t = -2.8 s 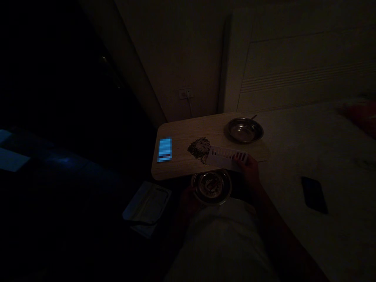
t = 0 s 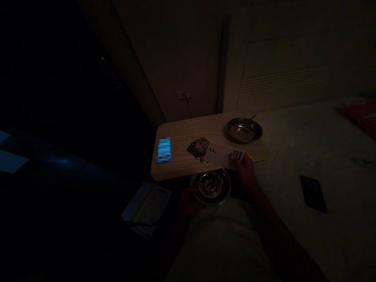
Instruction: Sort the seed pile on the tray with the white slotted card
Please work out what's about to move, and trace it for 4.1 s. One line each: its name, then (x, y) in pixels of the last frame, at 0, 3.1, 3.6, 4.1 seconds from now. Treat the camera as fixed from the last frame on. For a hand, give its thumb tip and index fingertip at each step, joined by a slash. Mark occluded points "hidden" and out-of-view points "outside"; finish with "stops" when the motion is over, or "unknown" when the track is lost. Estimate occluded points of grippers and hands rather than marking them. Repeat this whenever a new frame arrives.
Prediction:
white slotted card: (224, 156) (220, 155) (216, 160) (233, 152)
right hand: (231, 156)/(232, 155) (227, 154)/(228, 153) (223, 158)/(224, 156) (242, 151)/(243, 150)

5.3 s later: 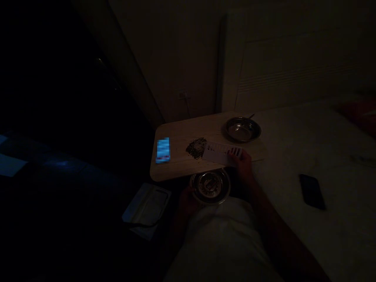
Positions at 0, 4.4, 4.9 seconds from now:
white slotted card: (223, 154) (215, 155) (212, 159)
right hand: (229, 153)/(230, 153) (222, 154)/(222, 153) (219, 156)/(220, 156)

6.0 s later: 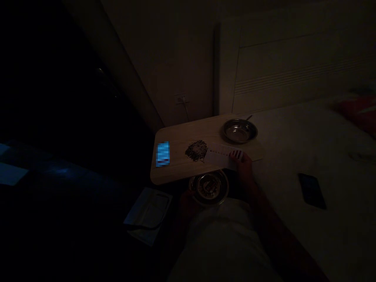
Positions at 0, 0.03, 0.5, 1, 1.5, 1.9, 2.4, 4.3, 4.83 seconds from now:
white slotted card: (223, 157) (223, 157) (223, 158) (220, 158) (216, 160) (213, 161) (217, 160) (222, 156) (221, 158)
right hand: (231, 155)/(232, 155) (230, 155)/(232, 155) (230, 155)/(231, 155) (226, 156)/(227, 157) (223, 158)/(224, 158) (220, 160)/(220, 161) (224, 159)/(225, 159) (228, 155)/(229, 155) (227, 156)/(229, 156)

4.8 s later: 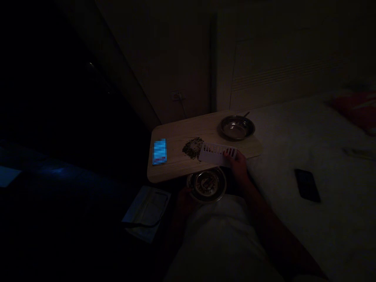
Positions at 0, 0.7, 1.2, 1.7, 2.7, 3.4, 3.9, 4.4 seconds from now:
white slotted card: (218, 155) (219, 156) (212, 157) (219, 154) (224, 152) (219, 155) (219, 157) (225, 151)
right hand: (225, 153)/(226, 153) (226, 155)/(228, 154) (219, 155)/(220, 155) (227, 151)/(228, 151) (230, 152)/(231, 152) (227, 155)/(228, 155) (225, 155)/(227, 156) (233, 151)/(234, 151)

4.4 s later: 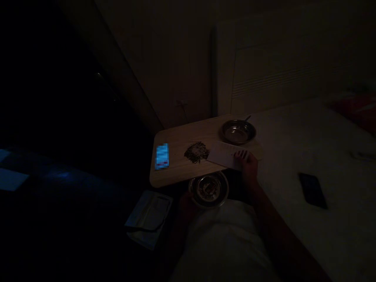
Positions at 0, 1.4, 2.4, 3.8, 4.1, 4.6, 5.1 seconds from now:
white slotted card: (227, 156) (219, 157) (222, 153) (220, 160) stops
right hand: (235, 155)/(237, 155) (225, 157)/(226, 157) (227, 155)/(227, 154) (226, 160)/(227, 159) stops

